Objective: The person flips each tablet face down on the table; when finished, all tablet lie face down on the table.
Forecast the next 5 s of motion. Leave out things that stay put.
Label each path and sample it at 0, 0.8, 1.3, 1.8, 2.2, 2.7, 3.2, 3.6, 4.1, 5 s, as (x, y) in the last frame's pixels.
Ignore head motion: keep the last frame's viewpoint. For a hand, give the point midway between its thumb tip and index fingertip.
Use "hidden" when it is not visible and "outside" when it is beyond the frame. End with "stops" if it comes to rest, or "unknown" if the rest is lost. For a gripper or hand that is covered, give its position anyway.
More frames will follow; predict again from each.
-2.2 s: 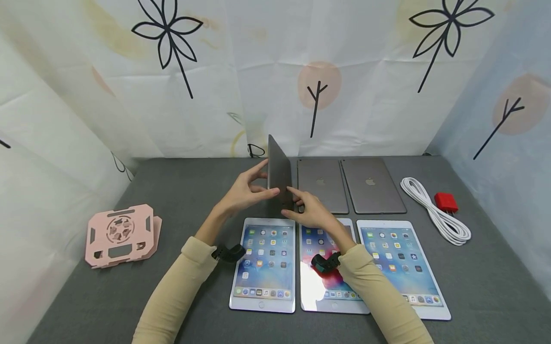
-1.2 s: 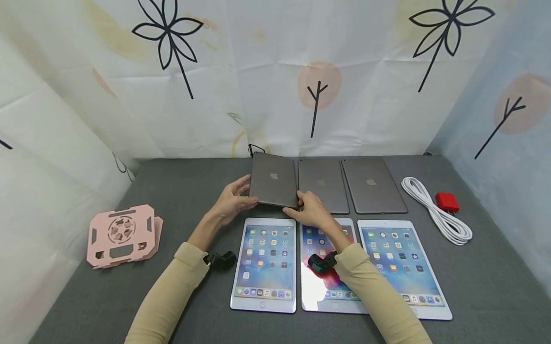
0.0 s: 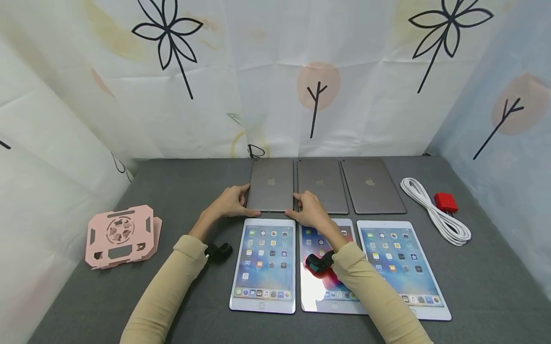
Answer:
white and gold tablet: (400, 266) (400, 266) (400, 266) (400, 266) (400, 266) (400, 266) (401, 266) (404, 261) (414, 260) (415, 258)
left hand: (252, 199) (268, 199) (305, 210) (346, 224) (361, 233) (368, 237) (368, 238) (369, 238) (371, 247) (390, 244)
right hand: (288, 203) (299, 206) (344, 217) (403, 233) (407, 235) (410, 236) (414, 234) (418, 226) (426, 219) (416, 210)

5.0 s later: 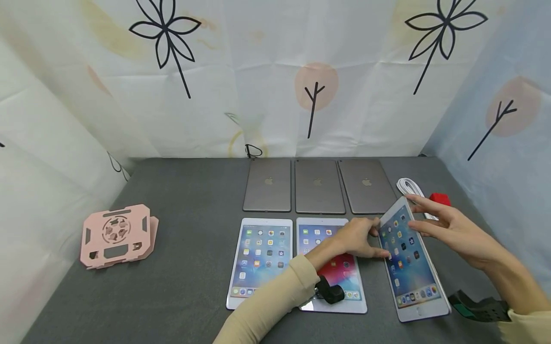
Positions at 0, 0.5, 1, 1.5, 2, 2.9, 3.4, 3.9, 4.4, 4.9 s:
white and gold tablet: (411, 257) (403, 256) (390, 255) (378, 259) (386, 261) (399, 262) stops
left hand: (387, 243) (392, 208) (380, 213) (369, 222) (368, 231) (370, 234) (368, 233) (367, 234) (361, 230) (330, 221)
right hand: (412, 210) (402, 211) (384, 230) (380, 233) (401, 230) (407, 230) (404, 233) (404, 232) (395, 232) (363, 227)

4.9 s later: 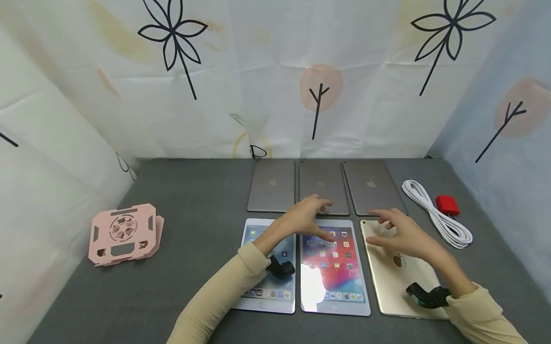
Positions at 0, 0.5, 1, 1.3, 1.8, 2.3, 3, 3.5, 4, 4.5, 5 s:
white and gold tablet with red wallpaper: (333, 264) (333, 264) (333, 264) (333, 264) (334, 263) (334, 261) (342, 261) (356, 257) (363, 254) (360, 253) (344, 253)
left hand: (334, 222) (305, 228) (308, 235) (308, 234) (307, 234) (308, 234) (319, 232) (335, 235) (348, 236) (351, 228) (341, 204)
right hand: (368, 228) (347, 232) (347, 235) (349, 235) (348, 232) (348, 227) (361, 221) (372, 214) (368, 206) (361, 204) (342, 219)

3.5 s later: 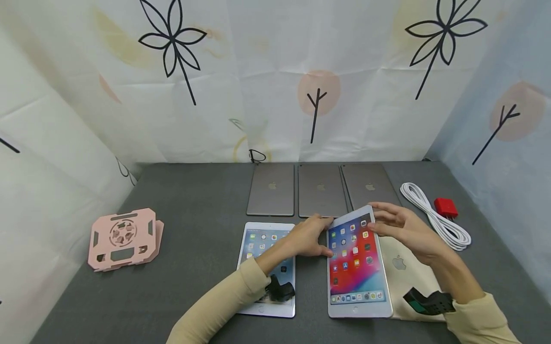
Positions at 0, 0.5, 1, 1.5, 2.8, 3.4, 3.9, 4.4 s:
white and gold tablet with red wallpaper: (356, 260) (362, 257) (359, 256) (343, 255) (332, 259) (331, 261) stops
left hand: (334, 237) (347, 239) (350, 231) (339, 207) (311, 227) (308, 232) stops
right hand: (370, 216) (367, 209) (359, 206) (341, 221) (342, 225) (340, 231) (340, 234) (335, 234)

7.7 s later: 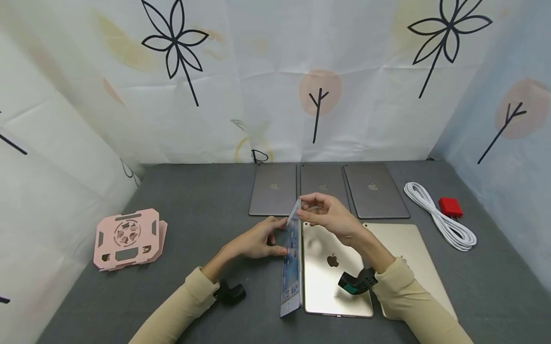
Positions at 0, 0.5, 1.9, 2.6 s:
white and gold tablet: (292, 256) (288, 255) (263, 263) (267, 263)
left hand: (286, 235) (287, 216) (250, 230) (252, 233)
right hand: (297, 208) (290, 208) (286, 235) (287, 233)

